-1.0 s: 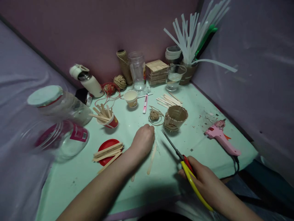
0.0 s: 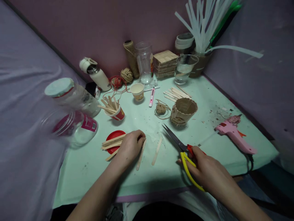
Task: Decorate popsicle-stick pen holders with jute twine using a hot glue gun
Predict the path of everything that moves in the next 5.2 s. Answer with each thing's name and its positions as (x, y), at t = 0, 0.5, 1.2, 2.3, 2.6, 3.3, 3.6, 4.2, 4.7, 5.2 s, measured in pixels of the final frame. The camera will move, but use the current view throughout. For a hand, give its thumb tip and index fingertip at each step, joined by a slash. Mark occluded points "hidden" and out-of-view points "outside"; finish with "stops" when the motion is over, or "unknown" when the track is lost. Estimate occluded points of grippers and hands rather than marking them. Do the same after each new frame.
red and yellow handled scissors: (184, 149) (184, 147) (172, 138) (161, 133) stops
wooden popsicle stick: (141, 155) (144, 147) (143, 144) (141, 147) (147, 151) (150, 163) (151, 164) (152, 167) (154, 170) (153, 165)
left hand: (142, 138)/(145, 140) (144, 143)/(144, 142) (140, 145)/(144, 144) (141, 145)/(145, 146) (150, 147)/(152, 145) (157, 153)/(157, 150) (158, 151)/(156, 151) (159, 154)/(157, 155) (162, 157)/(160, 156) (161, 154)/(159, 154)
right hand: (181, 157)/(187, 157) (183, 156)/(188, 152) (178, 149)/(178, 138) (153, 138)/(152, 142) (155, 140)/(152, 140) (156, 147)/(156, 147) (156, 146)/(155, 147) (159, 150)/(154, 149) (160, 150)/(158, 155) (159, 148)/(156, 151)

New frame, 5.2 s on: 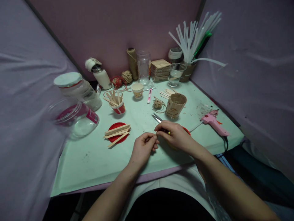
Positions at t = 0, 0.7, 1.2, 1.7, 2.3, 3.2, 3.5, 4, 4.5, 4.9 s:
wooden popsicle stick: (156, 134) (156, 134) (155, 133) (153, 132) (149, 142) (155, 146) (155, 147) (155, 143) (155, 143) (153, 139)
left hand: (160, 135)/(157, 138) (159, 135)/(157, 137) (157, 133)/(156, 135) (154, 134)/(156, 133) (149, 127)/(148, 127) (149, 128)/(149, 129) (152, 130)/(149, 131) (152, 131)/(149, 132) (153, 132)/(150, 133) (150, 130)/(148, 132)
right hand: (158, 132)/(156, 134) (157, 132)/(156, 134) (157, 130)/(157, 131) (155, 130)/(155, 132) (152, 132)/(152, 132) (152, 132)/(153, 136) (152, 133)/(153, 138) stops

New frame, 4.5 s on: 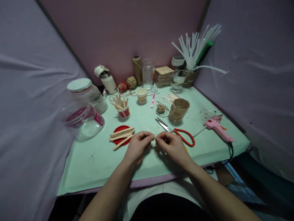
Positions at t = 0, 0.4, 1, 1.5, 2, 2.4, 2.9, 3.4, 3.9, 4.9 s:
wooden popsicle stick: (158, 146) (156, 142) (160, 151) (160, 152) (160, 150) (159, 150) (158, 149) stops

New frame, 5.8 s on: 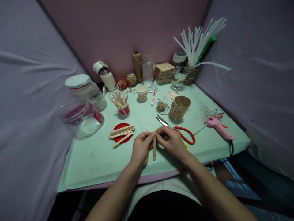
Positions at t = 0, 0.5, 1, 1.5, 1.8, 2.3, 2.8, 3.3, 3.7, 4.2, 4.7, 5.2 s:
left hand: (157, 132)/(154, 135) (159, 133)/(155, 136) (158, 132)/(154, 135) (158, 132)/(154, 135) (158, 133)/(154, 135) (158, 133)/(154, 135) (157, 134)/(154, 135) (158, 137)/(156, 138) (158, 138)/(156, 139) (157, 135)/(156, 136) stops
right hand: (157, 134)/(158, 137) (157, 133)/(159, 133) (159, 129)/(158, 129) (158, 131)/(156, 130) (156, 131)/(157, 132) (155, 132)/(155, 133) (157, 132)/(156, 133) (158, 136)/(158, 137) (157, 136)/(158, 139) (155, 131)/(157, 135) stops

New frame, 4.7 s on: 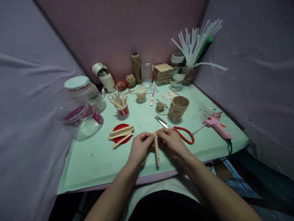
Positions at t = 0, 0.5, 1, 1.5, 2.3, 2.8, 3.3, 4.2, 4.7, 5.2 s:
red and yellow handled scissors: (172, 128) (172, 128) (172, 128) (172, 128) (172, 128) (172, 128) (171, 130) (165, 147) stops
wooden popsicle stick: (157, 150) (156, 151) (156, 150) (158, 150) (154, 150) (147, 145) (146, 143) (155, 147) (156, 148) (155, 150)
left hand: (157, 135)/(155, 137) (158, 136)/(154, 138) (157, 136)/(154, 138) (157, 136)/(155, 140) (151, 137)/(151, 139) (144, 134)/(144, 139) (144, 130)/(144, 134) (151, 135)/(152, 137) stops
right hand: (155, 133)/(156, 135) (155, 133)/(156, 135) (154, 133)/(155, 135) (155, 133)/(155, 135) (153, 133)/(155, 137) (163, 123)/(163, 126) (176, 136)/(178, 135) (164, 156)/(165, 145) (164, 158)/(165, 146) (161, 159)/(166, 152)

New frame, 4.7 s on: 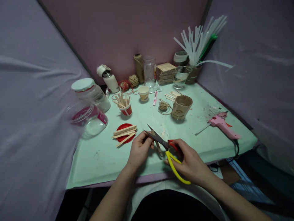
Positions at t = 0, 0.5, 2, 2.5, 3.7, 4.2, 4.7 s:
red and yellow handled scissors: (167, 147) (167, 148) (170, 148) (170, 149) (173, 147) (172, 146) (183, 132)
wooden popsicle stick: (158, 147) (158, 149) (162, 151) (163, 151) (165, 149) (165, 148) (147, 128)
left hand: (155, 135)/(155, 136) (154, 136)/(155, 137) (159, 137)/(160, 138) (160, 137)/(161, 138) (166, 136)/(162, 138) (166, 135)/(162, 136) (148, 116)/(148, 118)
right hand: (167, 157)/(168, 146) (164, 158)/(169, 152) (167, 168)/(170, 149) (167, 168)/(171, 152) (167, 156)/(176, 154) (165, 153)/(173, 152) (184, 140)/(188, 139)

